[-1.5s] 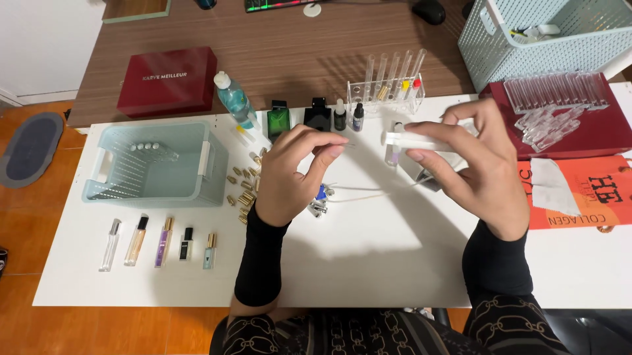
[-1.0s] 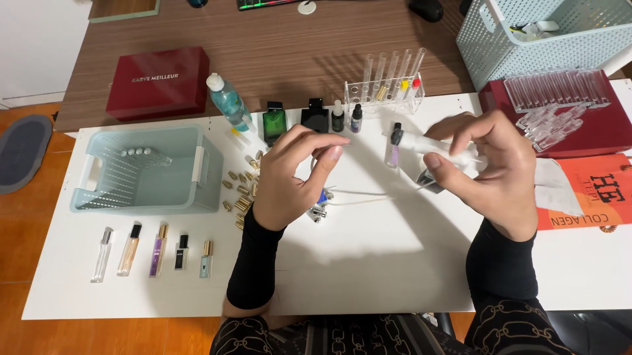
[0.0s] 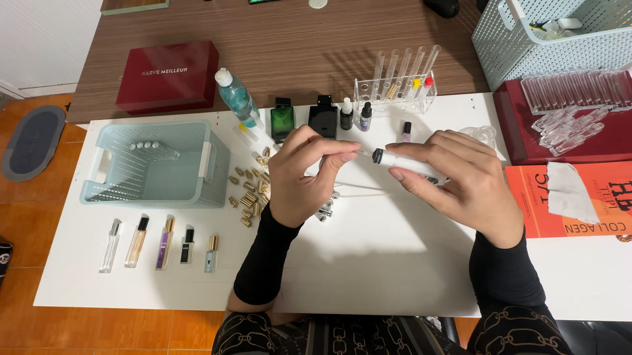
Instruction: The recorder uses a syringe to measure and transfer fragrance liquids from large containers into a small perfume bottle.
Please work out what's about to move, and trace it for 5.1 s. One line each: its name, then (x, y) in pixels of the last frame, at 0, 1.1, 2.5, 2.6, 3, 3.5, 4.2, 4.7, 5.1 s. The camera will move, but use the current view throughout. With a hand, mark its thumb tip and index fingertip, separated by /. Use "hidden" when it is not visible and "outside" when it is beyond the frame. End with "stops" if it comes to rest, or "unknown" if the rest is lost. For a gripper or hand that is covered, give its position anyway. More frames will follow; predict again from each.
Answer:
plastic syringe with white plunger: (410, 165) (403, 175) (511, 130) (510, 129) (524, 124) (407, 154) (348, 169) (339, 185) (341, 190)
clear flexible tube with blue clamp: (334, 190) (345, 176) (357, 139) (358, 137) (357, 135) (302, 132) (296, 147) (292, 147) (298, 153)
left hand: (352, 150)/(353, 144) (334, 147)/(348, 154) (350, 133)/(357, 152) (355, 135)/(358, 150) (351, 145)/(363, 115) (365, 174)/(387, 144) (309, 153)/(352, 156) (297, 140)/(327, 160) (301, 142)/(329, 162)
right hand: (394, 175)/(396, 146) (387, 187)/(388, 161) (485, 125)/(503, 106) (485, 121)/(502, 108) (506, 114)/(523, 96) (405, 163)/(439, 125) (367, 194)/(369, 203) (356, 215)/(363, 216) (361, 235)/(368, 238)

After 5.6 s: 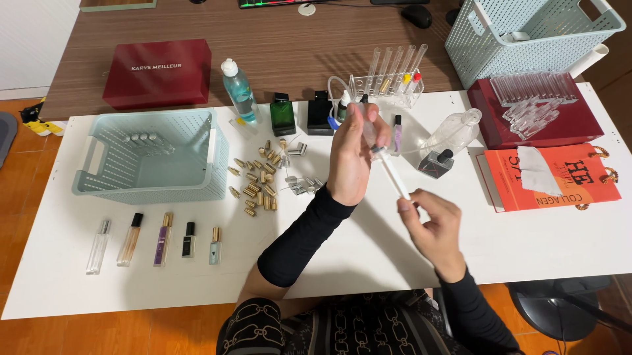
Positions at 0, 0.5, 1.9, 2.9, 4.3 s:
plastic syringe with white plunger: (380, 153) (417, 141) (497, 109) (492, 112) (401, 156)
clear flexible tube with blue clamp: (333, 122) (356, 96) (421, 155) (427, 157) (366, 173)
left hand: (349, 107)/(373, 124) (368, 110)/(403, 98) (420, 154)/(425, 151) (419, 159)/(422, 148) (283, 102)/(294, 108)
right hand: (400, 200)/(403, 204) (401, 166)/(435, 116) (580, 99)/(506, 129) (551, 83)/(507, 123) (371, 182)/(368, 139)

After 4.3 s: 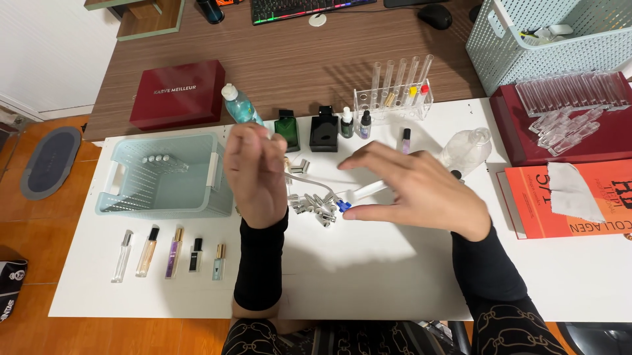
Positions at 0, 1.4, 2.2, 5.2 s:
plastic syringe with white plunger: (380, 185) (392, 178) (398, 174) hidden
clear flexible tube with blue clamp: (342, 204) (322, 147) (346, 159) (370, 188)
left hand: (248, 136)/(262, 140) (308, 139)/(311, 121) (328, 147)/(336, 143) (380, 174)/(385, 153)
right hand: (345, 216)/(347, 166) (380, 194)/(360, 173) (371, 185)/(358, 154) outside

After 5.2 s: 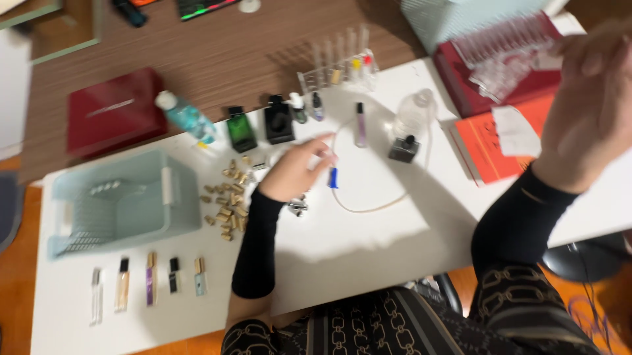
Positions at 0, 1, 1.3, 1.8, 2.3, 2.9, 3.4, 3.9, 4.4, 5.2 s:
plastic syringe with white plunger: hidden (535, 77) (544, 78) (425, 112) (370, 143) (455, 98) (445, 79) (416, 92) (403, 99) (378, 112)
small clear glass perfume bottle: hidden (506, 80) (515, 81) (382, 108) (315, 142) (330, 155) (333, 150) (337, 153) (337, 155) (340, 157)
left hand: (332, 159)/(333, 136) (162, 143)/(221, 156) (180, 135)/(225, 151) (319, 160)/(298, 109) (321, 164)/(307, 122) (338, 169)/(333, 142) (341, 163)/(337, 134) (343, 167)/(337, 139) (345, 168)/(338, 140) (347, 172)/(341, 143)
right hand: outside/(623, 24) (508, 84)/(525, 79) (515, 84)/(526, 88) (386, 122)/(392, 95) (347, 159)/(329, 127) (505, 101)/(457, 113) (536, 45)/(457, 104) (490, 40)/(437, 108) (459, 48)/(434, 112) (407, 70)/(413, 89)

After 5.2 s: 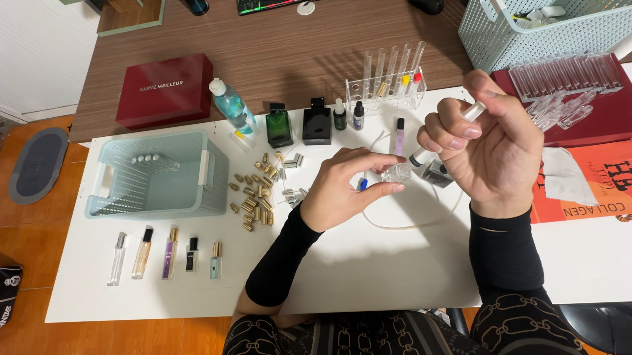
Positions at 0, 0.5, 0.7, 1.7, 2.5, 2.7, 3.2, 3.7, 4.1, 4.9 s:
plastic syringe with white plunger: (446, 135) (443, 137) (442, 137) (436, 137) (428, 131) (424, 132) (422, 136) (421, 136) (451, 127) (535, 120)
small clear glass perfume bottle: (396, 174) (395, 173) (395, 173) (395, 171) (390, 169) (386, 168) (385, 166) (384, 165) (378, 166) (342, 174)
left hand: (400, 189)/(400, 159) (400, 189)/(397, 160) (400, 189)/(397, 159) (400, 187)/(395, 158) (395, 183)/(391, 155) (392, 181)/(386, 154) (391, 181)/(385, 153) (391, 181)/(385, 152) (385, 180)/(382, 154) (345, 182)/(345, 160)
right hand: (487, 99)/(490, 118) (485, 99)/(487, 117) (485, 97)/(483, 117) (477, 100)/(468, 124) (456, 111)/(439, 109) (431, 121)/(420, 103) (415, 139)/(428, 120) (413, 140)/(425, 119) (443, 132)/(456, 117) (622, 106)/(612, 101)

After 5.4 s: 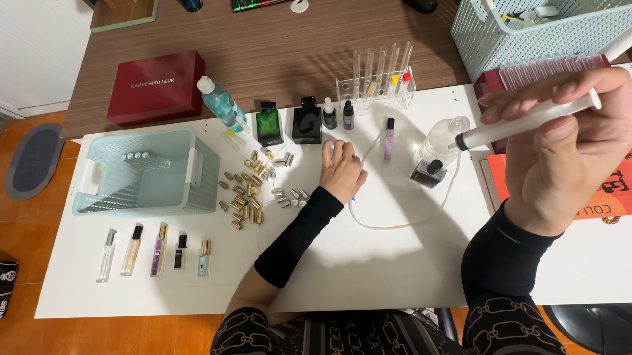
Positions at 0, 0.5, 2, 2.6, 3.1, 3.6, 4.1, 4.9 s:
plastic syringe with white plunger: (526, 121) (515, 125) (397, 151) (393, 156) (385, 159) (375, 166) (392, 159) (515, 126)
clear flexible tube with blue clamp: (353, 198) (343, 194) hidden hidden hidden (207, 214) hidden (206, 182)
left hand: (365, 173)/(351, 168) (373, 168)/(357, 170) (331, 150)/(334, 136) (336, 154)/(335, 141) (331, 149)/(330, 135) (317, 148)/(326, 144) (341, 152)/(338, 136) (342, 151)/(358, 156)
right hand: (599, 112)/(592, 107) (553, 117)/(540, 99) (380, 165)/(381, 138) (375, 166)/(375, 140) (367, 169)/(370, 142) (362, 174)/(367, 157) (376, 169)/(379, 145) (496, 132)/(513, 121)

